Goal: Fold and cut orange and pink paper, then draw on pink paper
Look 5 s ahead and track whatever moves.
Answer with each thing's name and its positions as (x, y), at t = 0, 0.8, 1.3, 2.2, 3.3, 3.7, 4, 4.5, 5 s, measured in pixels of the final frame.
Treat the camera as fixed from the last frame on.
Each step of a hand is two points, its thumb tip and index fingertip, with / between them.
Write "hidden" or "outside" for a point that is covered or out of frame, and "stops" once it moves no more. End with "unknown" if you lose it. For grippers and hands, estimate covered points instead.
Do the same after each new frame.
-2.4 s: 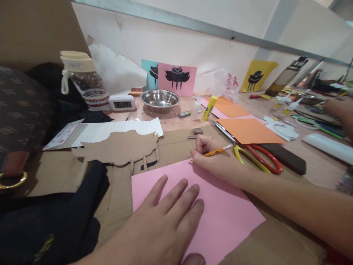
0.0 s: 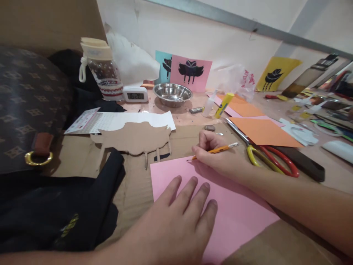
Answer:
orange pencil: (216, 150) (215, 152) (216, 151) (216, 153) (250, 137) (226, 153) (221, 155) (218, 158) (217, 158)
left hand: (207, 234)/(213, 204) (207, 233)/(213, 203) (203, 232)/(213, 203) (215, 245)/(213, 204) (201, 219)/(212, 205) (205, 222)/(213, 204) (200, 222)/(209, 201) (203, 218)/(210, 200) (206, 221)/(210, 200)
right hand: (191, 148)/(206, 151) (190, 149)/(205, 154) (191, 148)/(205, 152) (191, 152)/(204, 155) (221, 132)/(222, 134) (203, 153)/(209, 149) (197, 152)/(211, 154) (194, 156)/(205, 159) (193, 158)/(204, 159)

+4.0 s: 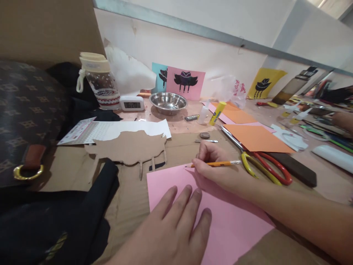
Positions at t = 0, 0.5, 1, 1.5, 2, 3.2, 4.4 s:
orange pencil: (215, 163) (212, 166) (211, 166) (211, 167) (211, 169) (212, 171) (243, 155)
left hand: (196, 235)/(206, 211) (198, 230)/(206, 210) (201, 233)/(206, 210) (202, 235)/(207, 211) (203, 237)/(208, 211) (206, 244)/(208, 211) (195, 252)/(205, 218)
right hand: (192, 160)/(205, 163) (189, 164)/(200, 167) (188, 166)/(199, 168) (187, 167)/(198, 169) (186, 168)/(199, 170) (187, 171)/(200, 173) (216, 151)/(220, 152)

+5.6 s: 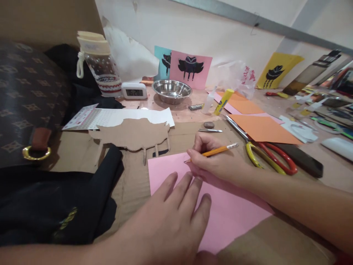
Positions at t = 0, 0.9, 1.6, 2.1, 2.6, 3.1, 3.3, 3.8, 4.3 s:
orange pencil: (212, 152) (212, 152) (211, 154) (225, 142) (234, 147) (232, 149) stops
pink paper sheet: (204, 200) (204, 200) (204, 200) (204, 199) (203, 194) stops
left hand: (208, 252)/(205, 197) (211, 253)/(206, 197) (211, 255)/(206, 197) (213, 254)/(207, 198) (208, 246)/(206, 196) (205, 240)/(202, 196) (205, 240)/(202, 197) (202, 240)/(202, 198) (191, 216)/(201, 197)
right hand: (186, 154)/(200, 156) (184, 153)/(199, 156) (183, 155)/(196, 157) (195, 141)/(210, 146) (208, 146)/(221, 151) (206, 148)/(220, 154) stops

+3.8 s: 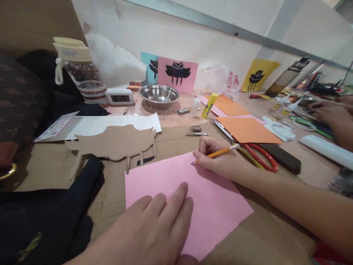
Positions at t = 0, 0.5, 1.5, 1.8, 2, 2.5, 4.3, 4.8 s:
orange pencil: (217, 153) (216, 155) (218, 154) (221, 151) (218, 153) (220, 152) (208, 131) (217, 160)
small gray eraser: (196, 128) (196, 128) (196, 128) (196, 128) (196, 128) (196, 128) (196, 128) (190, 154)
left hand: (188, 251)/(189, 204) (176, 226)/(188, 203) (188, 246)/(190, 203) (187, 244)/(189, 203) (187, 243)/(190, 202) (187, 245)/(190, 203) (181, 240)/(191, 207) (181, 239)/(186, 206)
right hand: (192, 155)/(205, 158) (192, 154)/(206, 157) (193, 153)/(206, 157) (196, 152)/(208, 156) (193, 154)/(206, 158) (195, 152)/(208, 156) (197, 126)/(197, 130) (194, 153)/(187, 151)

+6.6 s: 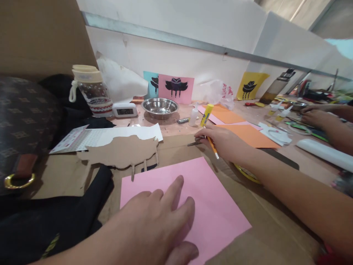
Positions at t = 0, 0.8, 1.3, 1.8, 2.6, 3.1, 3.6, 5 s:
orange pencil: (211, 144) (235, 162) (213, 165) stops
left hand: (184, 245)/(187, 214) (185, 250)/(186, 202) (187, 249)/(185, 204) (184, 247)/(185, 206) (184, 245)/(186, 211) (181, 242)/(184, 206) (182, 241)/(185, 205) (183, 239)/(186, 203)
right hand: (203, 138)/(196, 137) (202, 155)/(197, 157) (187, 166)/(199, 166) (187, 167)/(198, 168) (187, 166)/(198, 168) (188, 166)/(199, 167) stops

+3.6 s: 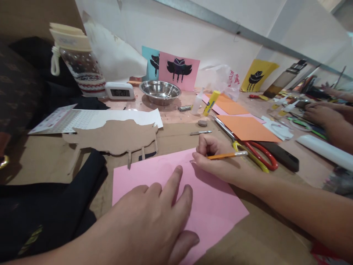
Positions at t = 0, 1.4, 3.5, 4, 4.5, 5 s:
left hand: (181, 230)/(185, 195) (183, 229)/(186, 192) (184, 241)/(186, 199) (184, 242)/(189, 201) (184, 242)/(185, 200) (184, 241)/(184, 199)

